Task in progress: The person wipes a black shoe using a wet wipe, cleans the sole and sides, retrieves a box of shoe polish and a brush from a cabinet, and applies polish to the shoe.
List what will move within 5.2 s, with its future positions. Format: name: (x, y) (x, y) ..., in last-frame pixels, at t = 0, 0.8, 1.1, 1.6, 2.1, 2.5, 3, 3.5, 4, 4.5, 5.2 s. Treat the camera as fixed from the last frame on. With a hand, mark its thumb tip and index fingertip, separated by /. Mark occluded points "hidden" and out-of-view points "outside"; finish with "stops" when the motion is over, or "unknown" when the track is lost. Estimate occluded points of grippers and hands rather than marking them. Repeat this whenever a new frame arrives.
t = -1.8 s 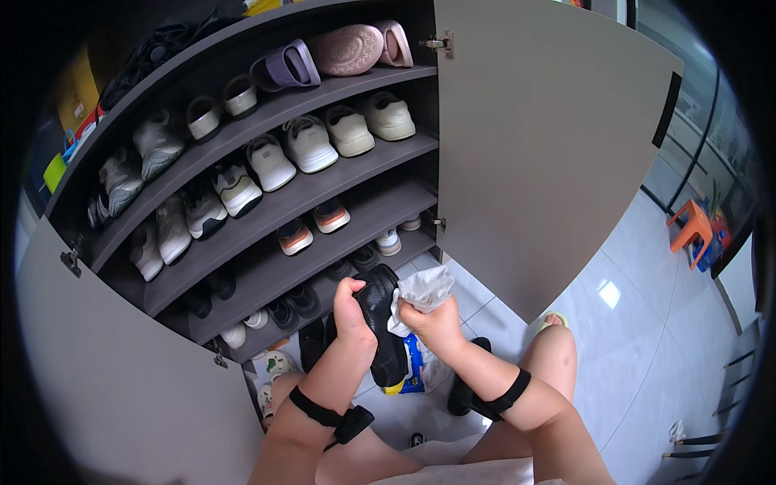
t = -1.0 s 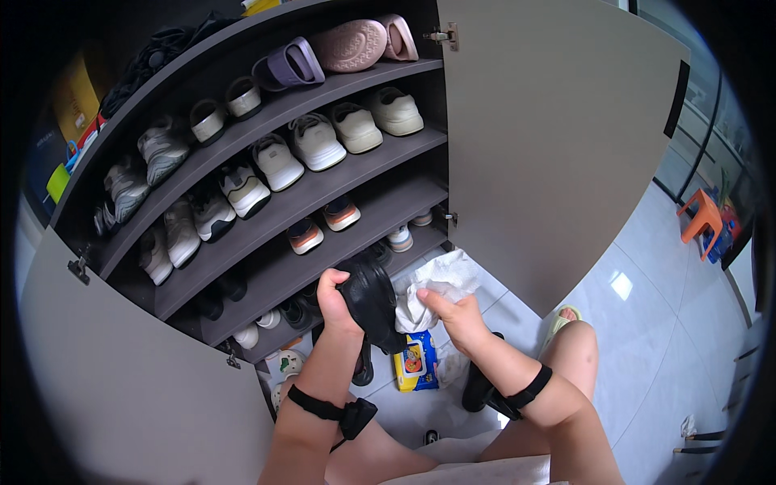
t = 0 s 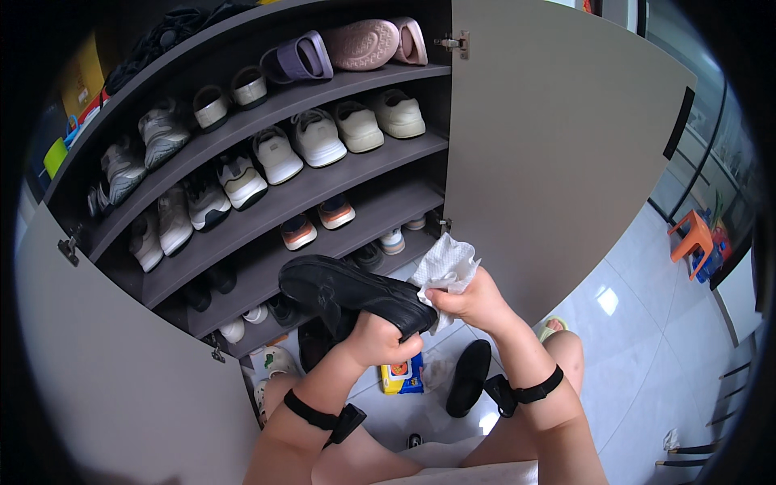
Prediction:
black leather shoe: (356, 293) (372, 292) (373, 291) (377, 291) (382, 294) (388, 293) (391, 298) (376, 291) (357, 290) (349, 292) (336, 298)
white wet wipe: (445, 272) (455, 275) (455, 274) (452, 273) (447, 272) (442, 273) (438, 278) (418, 298) (420, 295) (428, 276) (431, 265)
left hand: (416, 330)/(422, 324) (423, 311)/(431, 310) (418, 308)/(430, 303) (408, 298)/(424, 296) (396, 287)/(403, 294) (384, 284)/(393, 282) (374, 276)/(390, 267) (349, 264)/(372, 252) (341, 287)/(360, 259) (371, 313)/(384, 301) (409, 344)/(412, 325)
right hand: (430, 295)/(427, 282) (441, 289)/(438, 274) (439, 287)/(435, 271) (435, 288)/(433, 274) (429, 285)/(429, 277) (422, 287)/(424, 279) (421, 290)/(421, 280) (401, 312)/(404, 302) (436, 292)/(415, 276) (427, 282)/(422, 269) (436, 264)/(427, 257)

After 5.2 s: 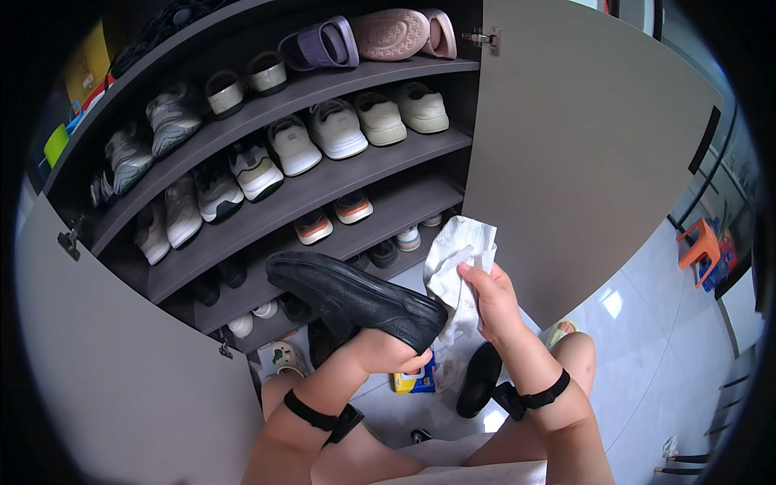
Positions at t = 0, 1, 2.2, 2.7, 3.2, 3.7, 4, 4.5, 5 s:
black leather shoe: (358, 298) (379, 312) (399, 288) (403, 293) (390, 246) (406, 248) (393, 266) (392, 248) (465, 288)
white wet wipe: (458, 267) (440, 269) (419, 299) (469, 266) (445, 314) (476, 289) (477, 278) (447, 318) (524, 258)
left hand: (432, 348)/(436, 328) (357, 285)/(377, 272) (340, 253)/(396, 242) (433, 336)/(437, 325) (427, 325)/(435, 303) (435, 294)/(449, 269) (432, 302)/(431, 302) (431, 313)/(429, 305) (461, 319)/(463, 283)
right hand: (463, 266)/(453, 258) (456, 277)/(444, 262) (423, 339)/(403, 319) (490, 277)/(474, 250) (476, 325)/(457, 309) (484, 293)/(474, 272) (488, 282)/(479, 260) (458, 327)/(441, 313) (528, 271)/(527, 245)

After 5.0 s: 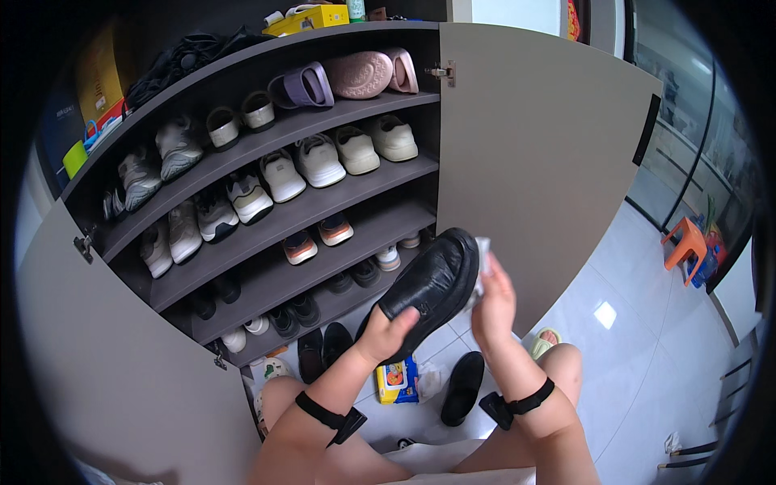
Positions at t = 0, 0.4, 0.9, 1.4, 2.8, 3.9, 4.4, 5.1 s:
black leather shoe: (424, 291) (394, 293) (393, 314) (394, 336) (382, 303) (410, 326) (402, 342) (398, 326)
white wet wipe: (481, 264) (430, 290) (468, 264) (390, 332) (451, 290) (469, 281) (414, 288) (405, 288)
left hand: (421, 317)/(424, 287) (430, 343)/(427, 290) (414, 338)/(418, 327) (431, 355)/(436, 350) (350, 282)/(385, 285) (392, 312)/(419, 316) (388, 315)/(416, 309) (384, 298)/(409, 292)
right hand: (485, 275)/(484, 253) (442, 312)/(430, 293) (470, 292)/(455, 275) (410, 352)/(381, 344) (464, 285)/(455, 272) (477, 283)/(473, 268) (431, 320)/(410, 299) (430, 307)/(407, 292)

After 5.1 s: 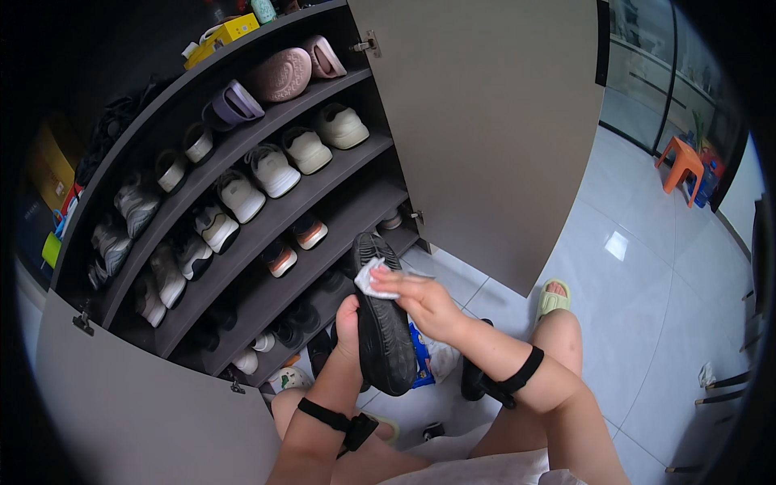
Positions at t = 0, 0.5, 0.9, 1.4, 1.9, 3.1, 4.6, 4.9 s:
black leather shoe: (383, 318) (390, 315) (382, 300) (361, 302) (387, 320) (395, 326) (388, 288) (367, 307)
white wet wipe: (376, 279) (396, 251) (407, 234) (397, 284) (392, 241) (384, 266) (398, 258) (380, 290)
left hand: (363, 292)/(386, 280) (369, 294)/(396, 287) (355, 281)/(382, 270) (336, 282)/(369, 269) (378, 298)/(400, 299) (373, 284)/(399, 274) (380, 287)/(394, 276) (351, 284)/(373, 277)
right hand: (408, 293)/(379, 283) (412, 275)/(389, 258) (417, 266)/(401, 242) (427, 287)/(411, 269) (414, 270)/(398, 245) (415, 294)/(390, 278) (411, 274)/(399, 256) (392, 306)/(379, 287)

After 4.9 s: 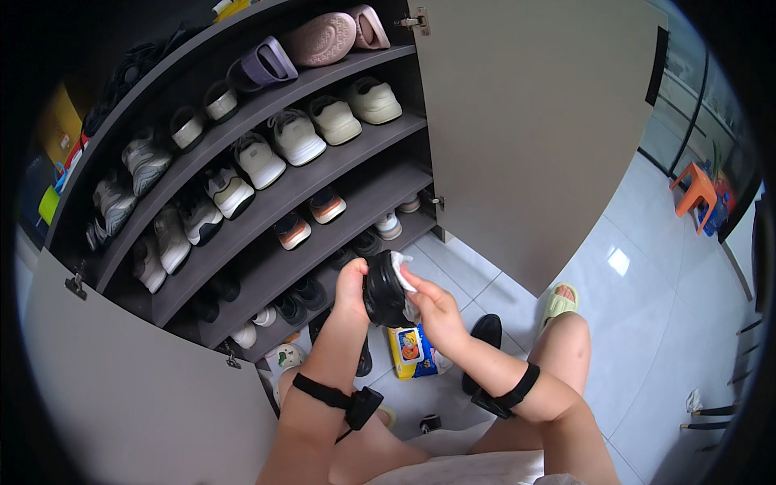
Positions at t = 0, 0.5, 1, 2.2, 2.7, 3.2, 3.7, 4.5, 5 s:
black leather shoe: (386, 291) (402, 280) (404, 266) (389, 290) (390, 276) (400, 270) (407, 275) (398, 194) (407, 175)
white wet wipe: (403, 274) (413, 248) (427, 245) (402, 272) (407, 264) (419, 252) (456, 261) (463, 210) (452, 181)
left hand: (372, 264)/(394, 260) (381, 256)/(408, 246) (370, 245)/(394, 234) (361, 266)/(390, 249) (355, 260)/(391, 240) (360, 257)/(396, 237) (397, 277)/(414, 261) (426, 222)/(415, 221) (411, 171)/(405, 172)
right hand: (414, 293)/(402, 271) (424, 270)/(413, 249) (443, 264)/(431, 247) (430, 299)/(405, 284) (433, 292)/(408, 275) (450, 282)/(429, 261) (473, 260)/(461, 239) (475, 207)/(466, 193) (467, 182)/(457, 171)

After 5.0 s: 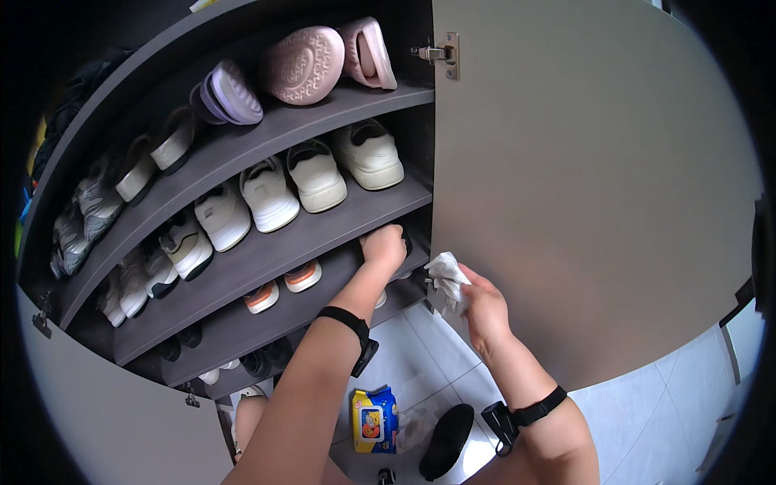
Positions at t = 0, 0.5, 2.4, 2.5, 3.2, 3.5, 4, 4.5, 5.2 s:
black leather shoe: (398, 246) (397, 235) (410, 249) (411, 252) (391, 391) (375, 389) (344, 381) stops
white wet wipe: (446, 280) (456, 283) (476, 327) (479, 327) (431, 349) (421, 360) (426, 367) (421, 373) (420, 364)
left hand: (403, 241)/(396, 241) (400, 232)/(389, 219) (405, 246)/(399, 235) (405, 252)/(398, 241) (391, 376)/(394, 359) (392, 394)/(398, 376) (404, 409)/(403, 399) (404, 422)/(403, 407) (410, 423)/(407, 414)
right hand: (465, 286)/(455, 267) (471, 290)/(462, 271) (496, 320)/(485, 297) (499, 319)/(488, 295) (433, 390)/(427, 346) (423, 397)/(416, 371) (423, 402)/(430, 386) (419, 400)/(430, 388) (429, 395)/(435, 384)

